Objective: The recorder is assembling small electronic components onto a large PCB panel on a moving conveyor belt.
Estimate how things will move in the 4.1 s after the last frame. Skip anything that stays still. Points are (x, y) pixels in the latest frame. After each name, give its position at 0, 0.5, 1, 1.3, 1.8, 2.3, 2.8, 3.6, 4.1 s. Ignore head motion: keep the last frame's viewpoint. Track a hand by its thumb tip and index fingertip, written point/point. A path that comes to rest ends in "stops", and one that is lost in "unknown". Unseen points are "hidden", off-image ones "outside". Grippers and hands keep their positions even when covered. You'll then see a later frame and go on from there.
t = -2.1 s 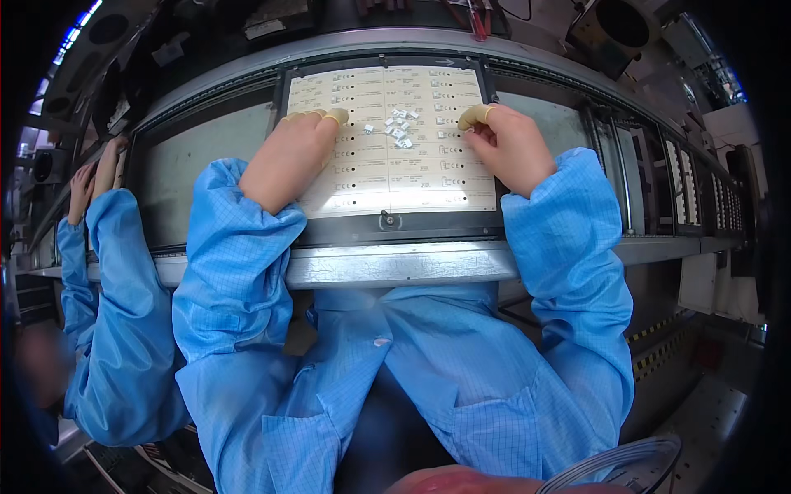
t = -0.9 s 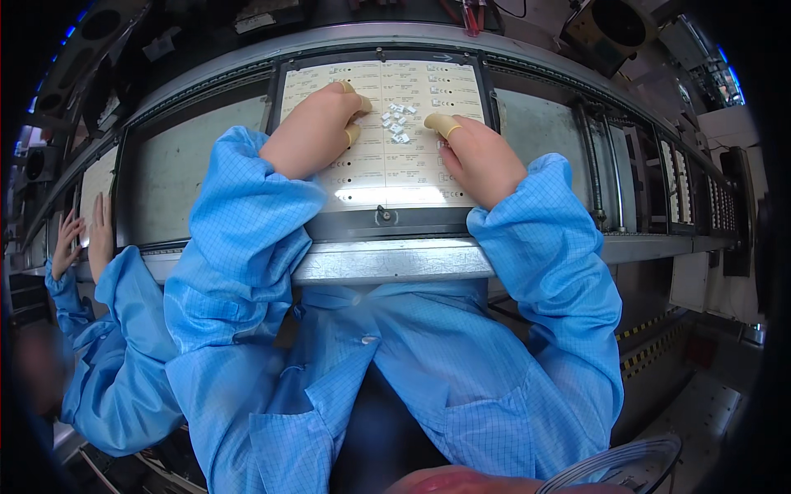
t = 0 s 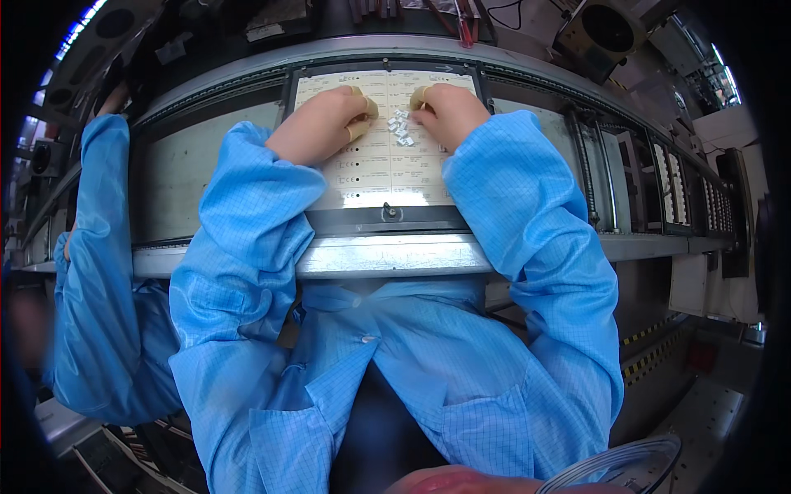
small white connector: (417, 114) (463, 136) (465, 135) (465, 136) (464, 134) (461, 140) (459, 160) hidden hidden
left hand: (365, 126)/(369, 117) (334, 146)/(341, 136) (346, 151)/(349, 141) (344, 152)/(348, 141) (342, 150)/(344, 138) (351, 150)/(353, 138) (408, 143)/(420, 126) (374, 138)/(383, 120) (343, 162)/(348, 151)
right hand: (417, 119)/(419, 109) (467, 141)/(462, 131) (467, 145)/(461, 123) (467, 144)/(462, 126) (467, 142)/(462, 129) (464, 146)/(460, 131) (463, 166)/(460, 156) (453, 161)/(451, 149) (428, 139)/(433, 131)

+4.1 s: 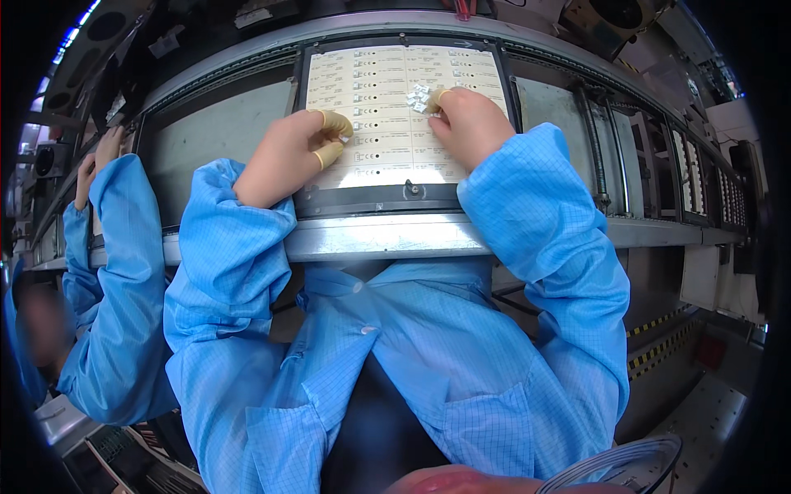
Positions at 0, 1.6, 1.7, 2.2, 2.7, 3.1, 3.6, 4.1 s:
small white connector: (345, 138) hidden hidden hidden hidden (370, 138) (370, 138) hidden
small white connector: (434, 114) (482, 154) stops
small white connector: hidden hidden hidden hidden hidden (393, 78) (352, 153) (369, 148)
small white connector: hidden hidden hidden hidden hidden (459, 81) (483, 168) (489, 166)
left hand: (338, 148)/(344, 136) (401, 99)/(410, 82) (405, 96)/(418, 83) (414, 106)/(420, 94) (412, 106)/(415, 95) (389, 87)/(398, 78) (346, 156)/(358, 146) (364, 157)/(367, 143)
right hand: (433, 120)/(437, 110) (486, 158)/(482, 146) (481, 162)/(477, 150) (473, 129)/(469, 118) (433, 95)/(435, 86) (460, 93)/(456, 83) (492, 173)/(488, 163) (496, 172)/(492, 160)

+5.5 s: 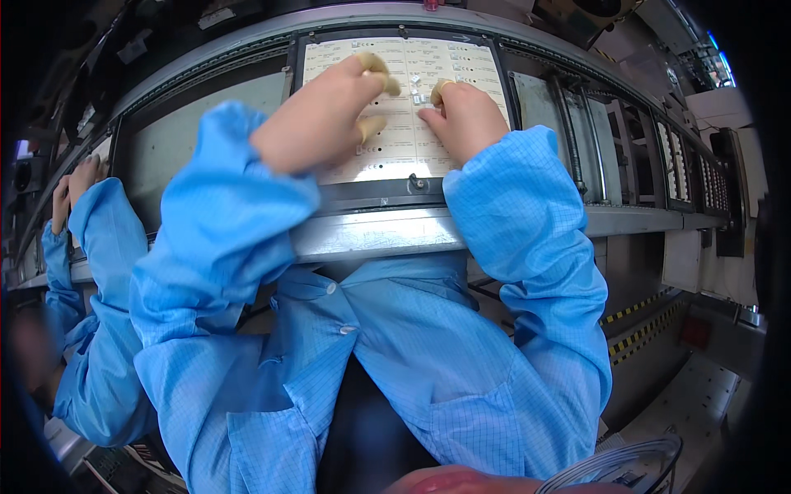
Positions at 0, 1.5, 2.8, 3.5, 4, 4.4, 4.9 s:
small white connector: (435, 106) (464, 88) (438, 100) (400, 168) (406, 164) stops
left hand: (380, 121)/(395, 95) (433, 83)/(437, 81) outside (286, 86)/(289, 80) (287, 94)/(288, 86) stops
right hand: (427, 114)/(440, 104) (464, 93)/(464, 77) (449, 114)/(442, 93) (402, 170)/(397, 162) (403, 180)/(400, 167) outside outside

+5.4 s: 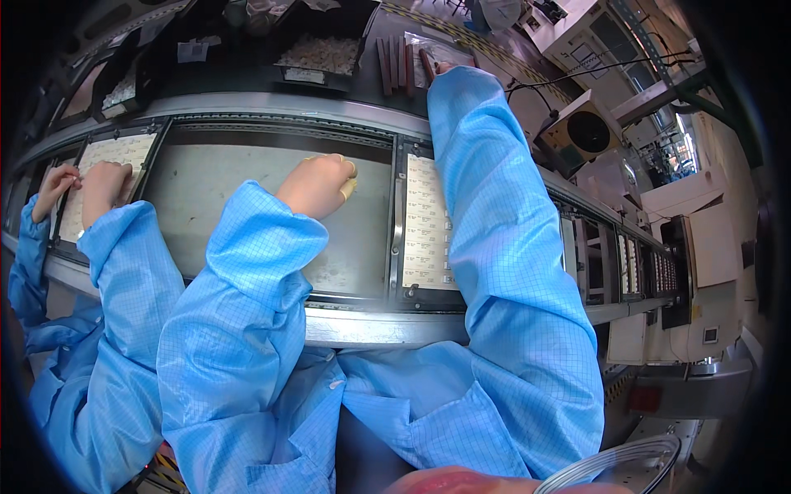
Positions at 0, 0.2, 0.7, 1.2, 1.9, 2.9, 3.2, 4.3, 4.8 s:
long red bar: (428, 64) (428, 69) (529, 203) (512, 224) (517, 237) stops
long red bar: hidden hidden hidden hidden hidden (418, 74) (418, 74) (490, 150) (461, 216)
metal swivel clamp: hidden hidden hidden (537, 232) (543, 243) (526, 227) (519, 226) hidden (532, 227)
left hand: (348, 184)/(347, 176) (346, 186)/(346, 178) (388, 180)/(393, 168) (476, 221)/(517, 195) (471, 221)/(515, 209) (472, 166)/(486, 149) (376, 88)/(361, 73) (474, 211)/(471, 165) (416, 175)/(393, 172)
right hand: (428, 62)/(426, 43) (434, 61)/(433, 39) (527, 230)/(534, 198) (504, 254)/(513, 223) (545, 262)/(552, 251) (543, 217)/(540, 214) (533, 212)/(538, 203) (477, 186)/(497, 163) (455, 243)/(466, 210)

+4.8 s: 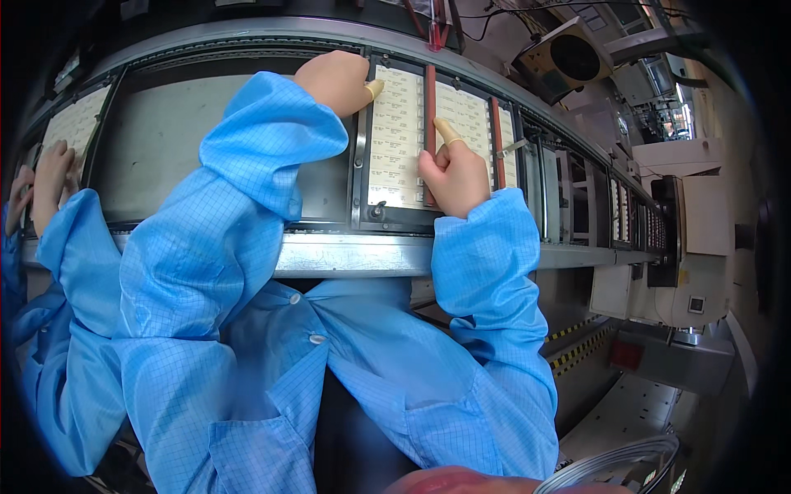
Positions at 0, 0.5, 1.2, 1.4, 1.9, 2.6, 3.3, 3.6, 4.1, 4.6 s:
cream PCB panel in black carrier: (447, 142) (447, 142) (447, 142) (447, 142) (469, 160) (431, 130) (455, 131) (115, 122) hidden hidden
cream PCB panel in black carrier: (68, 146) (68, 146) (68, 146) (68, 146) (67, 151) (40, 161) (62, 155) stops
metal swivel clamp: (362, 130) (393, 131) (432, 135) (412, 146) (412, 146) (412, 146) hidden hidden hidden hidden
small white connector: hidden hidden hidden hidden hidden hidden (45, 161) (45, 161) (58, 158) (74, 155)
left hand: (377, 86)/(352, 85) (428, 114)/(410, 108) (417, 135)/(410, 121) (266, 106)/(266, 67) (99, 181)/(81, 192) (66, 170)/(57, 188) (44, 249)/(46, 223) (42, 167)/(45, 146) (66, 159)/(70, 147) (58, 150)/(64, 140)
right hand: (423, 159)/(436, 124) (417, 157)/(438, 125) (408, 155)/(436, 121) (410, 150)/(451, 117) (354, 176)/(357, 153) (400, 176)/(435, 163) (434, 157)/(462, 158) (114, 111)/(110, 96) (74, 150)/(77, 143) (100, 147)/(95, 138)

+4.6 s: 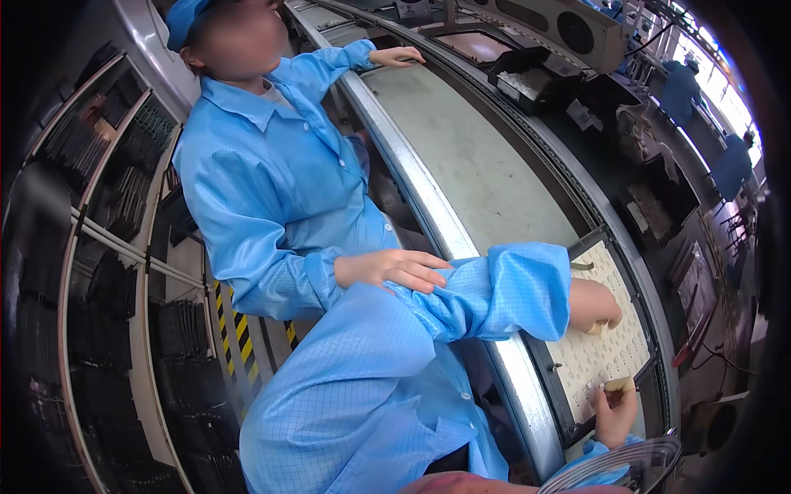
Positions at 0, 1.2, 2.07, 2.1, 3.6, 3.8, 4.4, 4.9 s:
small white connector: (602, 387) (599, 384) (554, 397) (549, 403) (533, 446) (574, 411) (607, 409) (592, 408)
left hand: (595, 332)/(601, 330) (597, 314)/(604, 311) (589, 239)/(595, 238) (587, 239)/(594, 237) (592, 242)/(598, 236) (584, 264)/(595, 252) (538, 329)/(549, 327) (537, 321)/(546, 317)
right hand: (600, 392)/(607, 384) (597, 386)/(600, 379) (562, 414)/(561, 408) (564, 416)/(564, 408) (527, 448)/(536, 417) (572, 419)/(583, 396) (603, 413)/(610, 402) (588, 413)/(595, 401)

